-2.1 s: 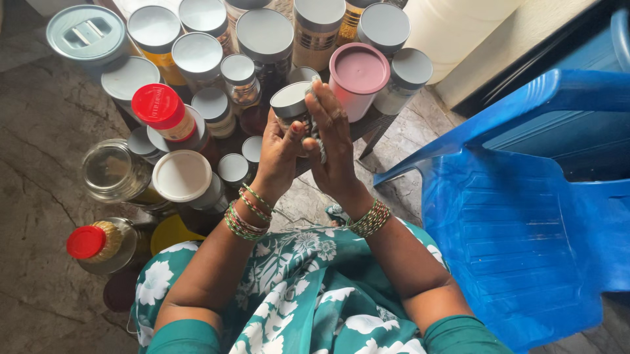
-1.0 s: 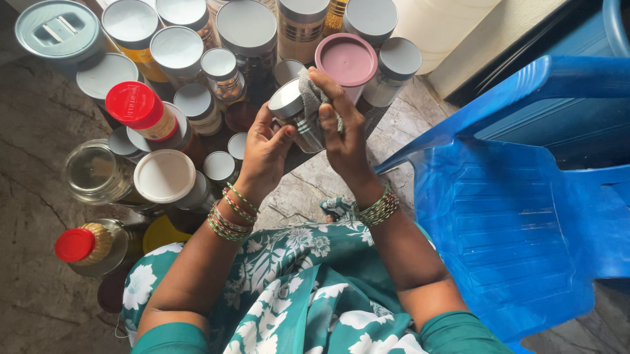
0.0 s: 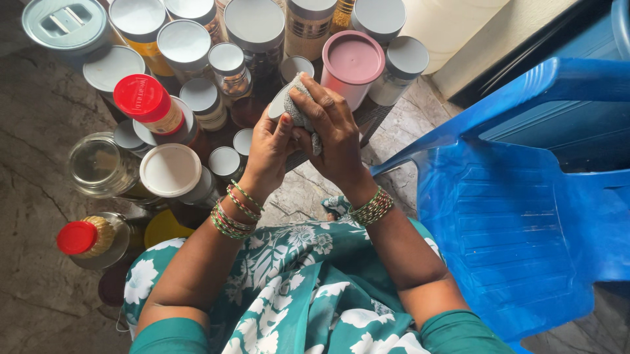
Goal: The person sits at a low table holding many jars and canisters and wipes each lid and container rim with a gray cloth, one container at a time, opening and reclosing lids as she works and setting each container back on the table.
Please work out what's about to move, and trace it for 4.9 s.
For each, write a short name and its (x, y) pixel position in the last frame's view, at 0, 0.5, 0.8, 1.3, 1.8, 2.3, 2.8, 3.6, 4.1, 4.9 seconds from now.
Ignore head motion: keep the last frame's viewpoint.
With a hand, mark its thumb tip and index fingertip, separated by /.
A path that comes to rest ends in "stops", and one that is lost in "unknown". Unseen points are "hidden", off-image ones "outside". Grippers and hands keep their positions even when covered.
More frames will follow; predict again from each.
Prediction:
gray cloth: (294, 104) (319, 114) (316, 102) (319, 112) (325, 112) (336, 108) (350, 97) (309, 132) (321, 96) (404, 77)
striped jar with gray lid: (295, 118) (301, 110) (294, 117) (300, 112) (307, 120) (311, 125) (274, 106) (295, 115) (308, 131) (367, 41)
left hand: (286, 113)/(296, 98) (278, 112)/(288, 100) (278, 122)/(288, 97) (303, 129)/(298, 94) (305, 137)/(298, 98) (320, 160)/(300, 96) (300, 130)/(256, 72) (304, 144)/(285, 91) (295, 137)/(293, 93) (376, 60)/(375, 0)
right hand: (291, 124)/(297, 88) (304, 129)/(321, 84) (313, 114)/(311, 74) (305, 134)/(321, 85) (320, 127)/(325, 83) (355, 94)/(324, 93) (347, 98)/(343, 86) (315, 136)/(308, 115) (334, 113)/(317, 78) (406, 82)/(410, 52)

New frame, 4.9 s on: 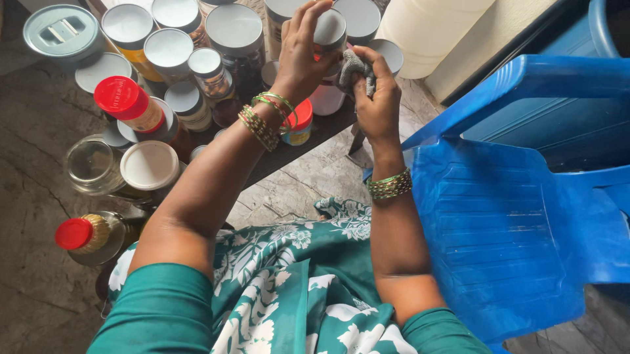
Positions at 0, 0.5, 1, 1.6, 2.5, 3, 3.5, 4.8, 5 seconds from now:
gray cloth: (354, 71) (355, 82) (336, 89) (285, 121) (308, 102) (303, 94) (320, 103) (288, 94) (287, 99)
red-lidded jar with blue and yellow label: (297, 122) (297, 122) (294, 118) (268, 139) (272, 132) (270, 126) (266, 125) (266, 118) (266, 105)
left hand: (337, 58)/(329, 5) (287, 130)/(273, 75) (299, 133)/(287, 84) (287, 159)/(254, 105) (289, 159)/(260, 100) (287, 154)/(252, 93) (283, 151)/(247, 91) (262, 136)/(266, 105) (263, 126)/(260, 100)
right hand: (357, 76)/(357, 48) (357, 79)/(357, 59) (339, 89)/(335, 72) (293, 137)/(277, 120) (310, 113)/(295, 99) (312, 110)/(298, 94) (329, 113)/(309, 99) (289, 105)/(284, 83) (277, 115)/(287, 81)

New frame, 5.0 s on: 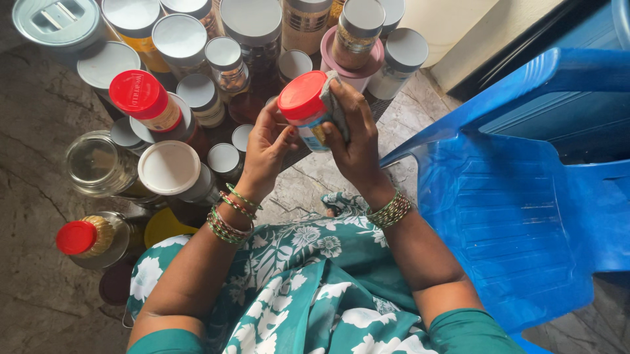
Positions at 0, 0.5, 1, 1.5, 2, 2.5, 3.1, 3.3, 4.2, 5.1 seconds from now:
gray cloth: (335, 103) (333, 107) (327, 107) (333, 105) (333, 101) (308, 118) (340, 148) (356, 118) (415, 93) (389, 118)
red-lidded jar with blue and yellow label: (311, 111) (306, 119) (307, 113) (308, 130) (309, 131) (294, 128) (295, 123) (300, 124) (423, 36) (417, 37)
left hand: (296, 130)/(288, 100) (304, 141)/(285, 104) (291, 134)/(289, 108) (298, 146)/(296, 111) (298, 147)/(300, 111) (299, 141)/(288, 101) (309, 156)/(273, 91) (313, 156)/(277, 94) (419, 58)/(428, 12) (348, 143)/(355, 109)
right hand: (322, 122)/(335, 83) (324, 121)/(328, 83) (316, 118)/(320, 81) (331, 105)/(322, 91) (334, 114)/(322, 85) (305, 138)/(299, 106) (337, 108)/(316, 132) (368, 92)/(351, 112) (410, 68)/(442, 43) (398, 81)/(387, 93)

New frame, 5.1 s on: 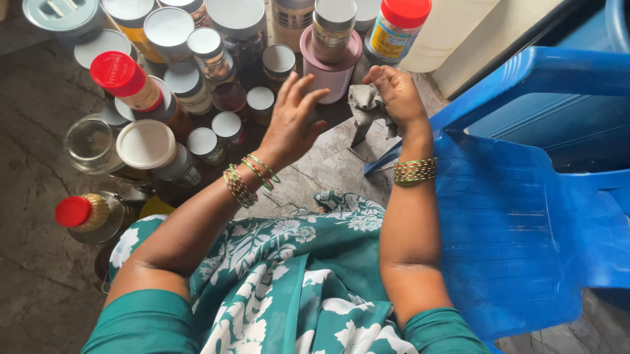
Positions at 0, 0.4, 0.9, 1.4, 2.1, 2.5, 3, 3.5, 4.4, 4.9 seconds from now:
gray cloth: (366, 106) (327, 95) (357, 104) (384, 85) (317, 84) (289, 116) (305, 106) (290, 126) (268, 99) (294, 97)
short spice jar with gray lid: (279, 66) (279, 66) (278, 70) (287, 76) (283, 112) (289, 122) (297, 126) (289, 117) (271, 105) (288, 100)
left hand: (321, 126)/(325, 92) (289, 84)/(285, 38) (285, 70)/(283, 54) (296, 101)/(287, 40) (290, 134)/(271, 82) (301, 145)/(272, 82) (303, 149)/(277, 86) (299, 144)/(267, 78) (276, 120)/(275, 85) (280, 116)/(272, 84)
right hand: (373, 70)/(366, 83) (317, 87)/(319, 80) (349, 92)/(360, 76) (379, 75)/(395, 54) (310, 88)/(313, 64) (295, 124)/(286, 110) (310, 122)/(298, 102) (306, 144)/(284, 136) (265, 133)/(260, 105) (294, 105)/(298, 71)

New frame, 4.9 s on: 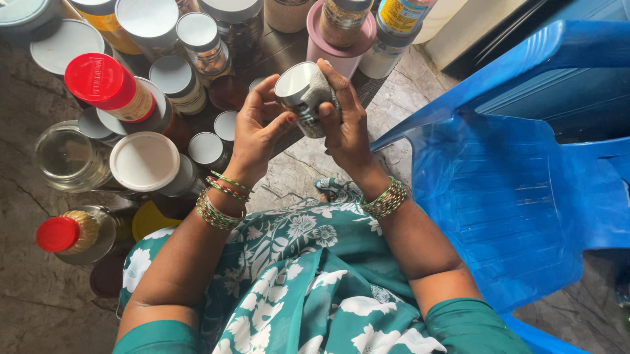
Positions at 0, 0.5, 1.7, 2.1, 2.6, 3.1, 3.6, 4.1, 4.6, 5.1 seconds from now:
gray cloth: (320, 96) (333, 106) (327, 105) (317, 100) (316, 101) (311, 96) (325, 97) (317, 100) (356, 61) (448, 21)
short spice jar with gray lid: (305, 97) (309, 109) (310, 112) (301, 114) (297, 115) (285, 98) (298, 98) (283, 105) (273, 66) outside
left hand: (295, 114)/(280, 76) (300, 132)/(288, 83) (298, 124)/(295, 94) (304, 130)/(291, 95) (314, 142)/(296, 88) (301, 125)/(284, 90) (302, 124)/(275, 71) (305, 137)/(272, 77) (293, 92)/(234, 41) outside
right hand: (323, 108)/(320, 64) (340, 86)/(313, 68) (329, 83)/(308, 73) (318, 91)/(305, 79) (309, 96)/(306, 83) (304, 99)/(304, 77) (320, 84)/(306, 79) (323, 81)/(303, 79) (352, 52)/(348, 46) (447, 15)/outside

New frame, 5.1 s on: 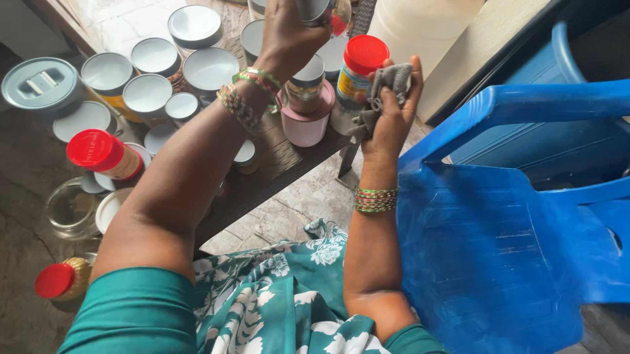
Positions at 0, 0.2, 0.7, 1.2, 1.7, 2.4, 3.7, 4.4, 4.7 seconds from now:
gray cloth: (386, 93) (379, 90) (361, 90) (282, 127) (253, 131) (255, 143) (272, 145) (253, 160) (265, 150)
short spice jar with gray lid: (320, 12) (336, 18) (333, 42) hidden hidden hidden hidden hidden hidden
small gray-lidded jar of brown spice: (245, 155) (245, 155) (245, 155) (245, 155) (254, 150) (260, 152) (261, 149) (254, 148) (255, 147)
left hand: (330, 17)/outside (343, 30)/outside (338, 38)/(327, 29) (219, 147)/(206, 117) (234, 152)/(227, 123) (254, 172)/(226, 127) (255, 170)/(233, 129) (248, 167)/(229, 127) (249, 166)/(227, 127)
right hand: (383, 90)/(418, 57) (376, 87)/(402, 54) (360, 78)/(371, 57) (276, 119)/(273, 111) (253, 138)/(246, 118) (240, 163)/(257, 122) (281, 158)/(265, 146) (256, 168)/(238, 156) (264, 158)/(248, 144)

